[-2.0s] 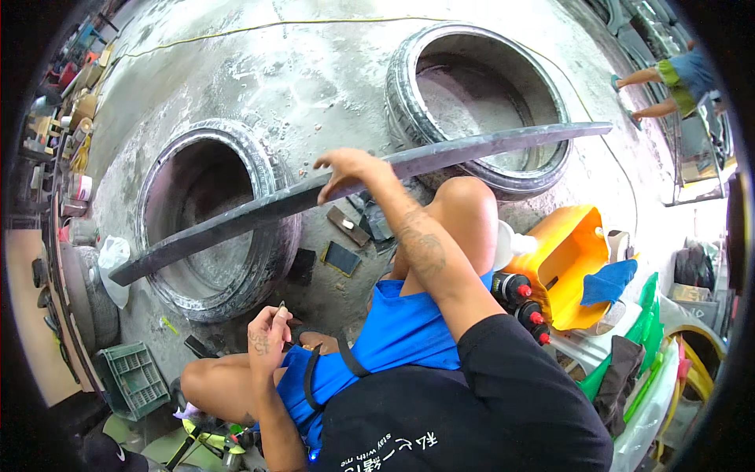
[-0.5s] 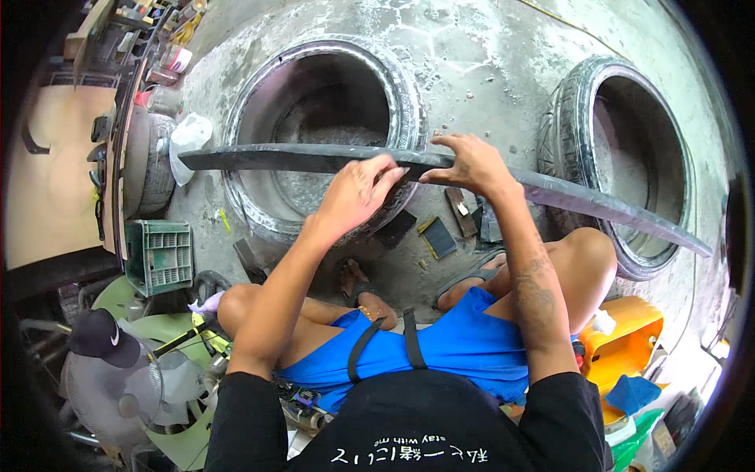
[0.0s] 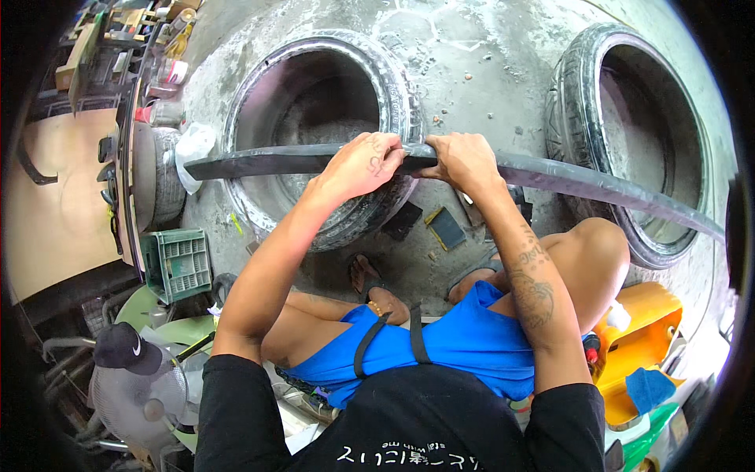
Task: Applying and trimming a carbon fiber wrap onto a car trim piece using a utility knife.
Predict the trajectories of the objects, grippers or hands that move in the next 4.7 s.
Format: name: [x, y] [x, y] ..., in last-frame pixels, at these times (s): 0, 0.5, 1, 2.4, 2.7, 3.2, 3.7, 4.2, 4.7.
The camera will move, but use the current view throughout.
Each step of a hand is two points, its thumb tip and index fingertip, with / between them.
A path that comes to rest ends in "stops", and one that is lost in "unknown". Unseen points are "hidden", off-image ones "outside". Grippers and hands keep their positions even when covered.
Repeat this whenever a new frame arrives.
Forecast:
left hand: [402, 152]/[394, 154] [401, 154]/[394, 156] [403, 153]/[396, 157] [390, 153]/[379, 156] [394, 153]/[384, 160] [380, 220]/[376, 221] [383, 150]/[372, 156] [384, 151]/[376, 156] [386, 153]/[378, 155]

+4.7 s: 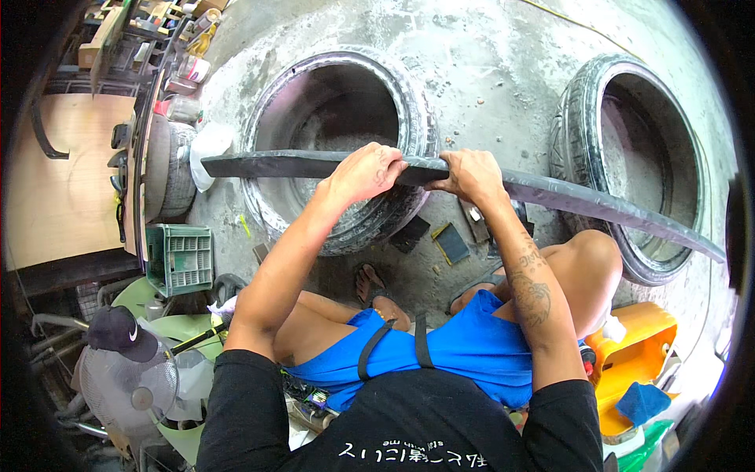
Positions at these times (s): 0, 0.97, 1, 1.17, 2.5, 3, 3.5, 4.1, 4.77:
left hand: [404, 165]/[396, 167] [405, 165]/[397, 169] [406, 165]/[398, 169] [406, 167]/[397, 169] [400, 168]/[402, 166] [399, 167]/[396, 169] [404, 163]/[395, 168] [422, 165]/[414, 167] [369, 273]/[359, 275]
right hand: [430, 188]/[445, 163] [429, 188]/[445, 162] [430, 189]/[445, 163] [430, 189]/[445, 163] [430, 187]/[445, 161] [430, 187]/[447, 162] [429, 188]/[446, 163] [432, 189]/[449, 161] [441, 186]/[450, 140]

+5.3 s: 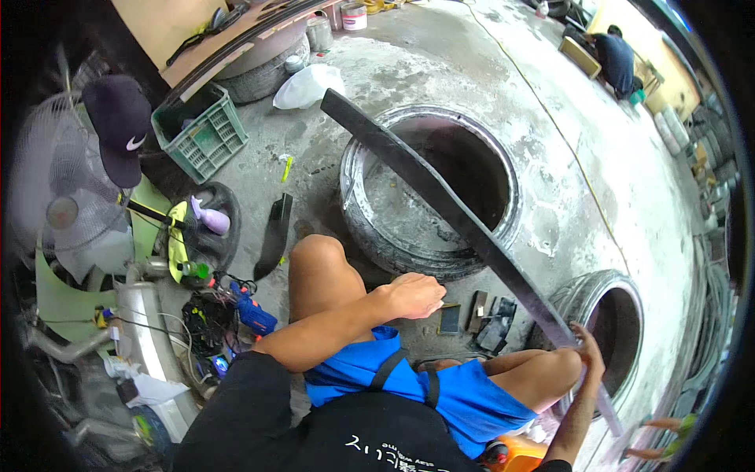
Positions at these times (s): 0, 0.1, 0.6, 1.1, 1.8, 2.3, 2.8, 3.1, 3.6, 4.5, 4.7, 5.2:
long dark curved spoiler trim: [484, 242] [495, 244] [542, 270] [517, 267] [506, 267] [504, 266] [503, 265] [503, 266] [506, 272] [517, 278] [514, 273] [516, 264]
small scraper blade: hidden hidden [435, 299] hidden hidden hidden hidden hidden [456, 290] hidden hidden hidden
left hand: [441, 305]/[430, 301] [436, 304]/[424, 299] [436, 303]/[421, 297] [437, 284]/[430, 282] [505, 253]/[499, 250] [503, 251]/[496, 248] [499, 247]/[495, 242] [503, 248]/[496, 245] [454, 293]/[455, 291] [430, 328]/[412, 316] [426, 327]/[410, 317] [439, 331]/[424, 323]
right hand: [562, 351]/[574, 322] [557, 350]/[564, 325] [542, 296]/[550, 281] [506, 278]/[521, 268] [502, 274]/[512, 268] [500, 273]/[510, 267] [503, 272]/[509, 267] [502, 271]/[510, 266] [500, 273]/[510, 269] [496, 272]/[509, 265] [494, 273]/[508, 265] [508, 279]/[522, 265]

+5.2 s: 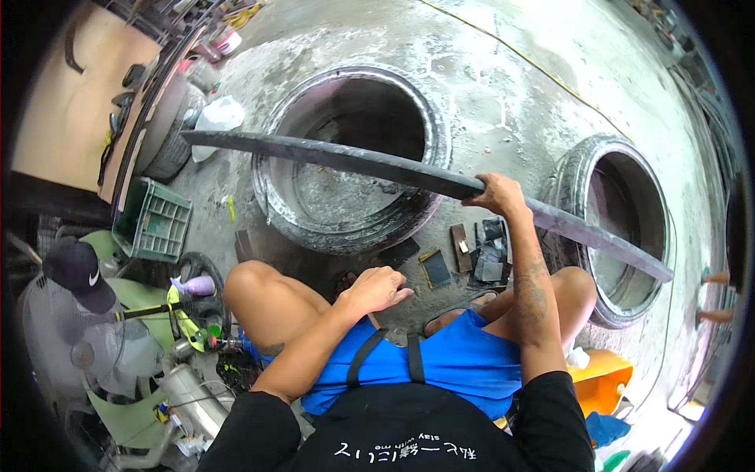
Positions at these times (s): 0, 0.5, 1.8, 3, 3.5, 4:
long dark curved spoiler trim: [460, 186] [347, 181] [288, 167] stops
slim metal knife: hidden [276, 191] [276, 191] [252, 282] [241, 282] hidden
left hand: [413, 292]/[397, 290] [428, 281]/[426, 280] [281, 280]/[258, 276] [262, 286]/[264, 286] [246, 273]/[242, 272] [257, 250]/[242, 245]
right hand: [467, 204]/[479, 180] [477, 184]/[487, 160] [564, 311]/[601, 291] [383, 265]/[378, 248] [349, 275]/[347, 264] [374, 279]/[372, 265]

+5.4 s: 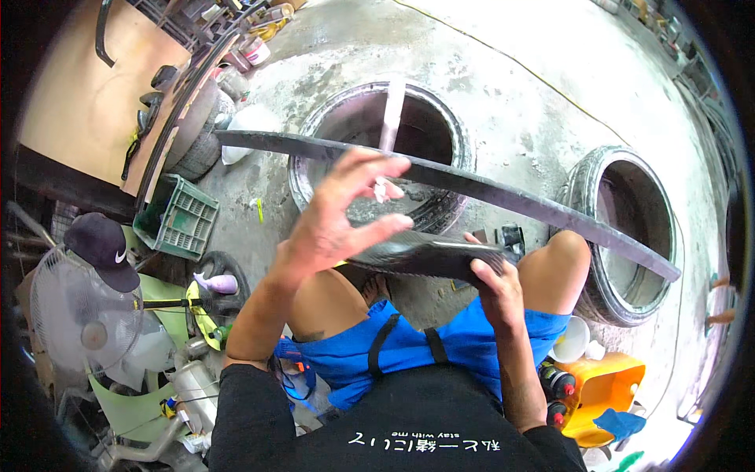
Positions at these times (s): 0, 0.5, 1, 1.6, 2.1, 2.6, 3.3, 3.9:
short carbon fiber trim piece with yellow tape: [427, 256] [439, 279] [437, 327] [390, 301] [400, 285] [416, 288] [421, 279] [420, 272]
slim metal knife: [389, 132] [278, 181] [357, 220] [325, 182] [317, 183] [310, 184] [303, 229] [299, 260]
left hand: [399, 222]/[404, 169] [308, 226]/[291, 187] [351, 224]/[334, 198] [313, 216]/[315, 205] [328, 189]/[330, 189] [289, 191]/[292, 189] [291, 260]/[288, 259] [286, 262]/[289, 262]
right hand: [474, 263]/[469, 237] [543, 323]/[532, 305] [497, 378]/[495, 360] [432, 358]/[423, 293] [426, 362]/[442, 292] [439, 363]/[445, 286] [428, 347]/[453, 273] [423, 336]/[451, 265]

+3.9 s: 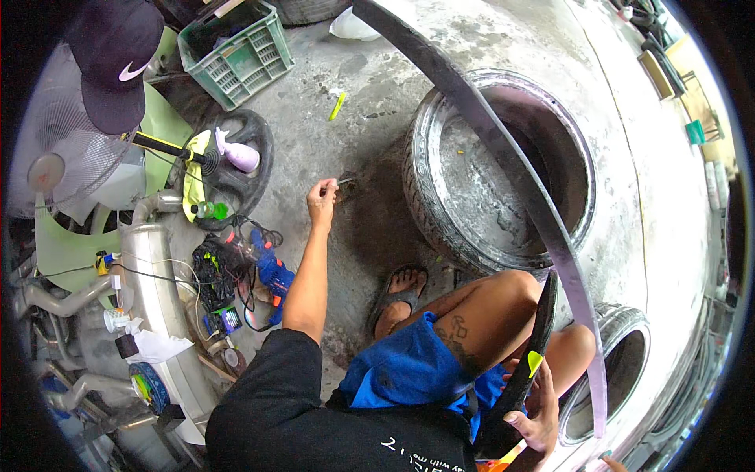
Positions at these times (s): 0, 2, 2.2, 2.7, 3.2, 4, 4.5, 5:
short carbon fiber trim piece with yellow tape: [531, 356] [486, 343] [486, 350] [488, 386] [494, 396] [497, 391] [491, 387] [497, 388]
slim metal knife: [342, 182] [447, 215] [447, 224] [475, 295] [530, 356] [557, 337] [547, 354] [526, 332]
left hand: [334, 180]/[335, 181] [397, 228]/[411, 215] [399, 235]/[413, 220] [442, 289]/[455, 257] [525, 346]/[534, 339] [530, 357]/[545, 333] [533, 360]/[545, 339] [512, 330]/[520, 324]
right hand: [507, 422]/[535, 350] [491, 354]/[535, 326] [518, 333]/[566, 295] [528, 377]/[552, 356] [532, 396]/[538, 371] [533, 390]/[533, 371] [530, 386]/[531, 366] [534, 386]/[532, 364]

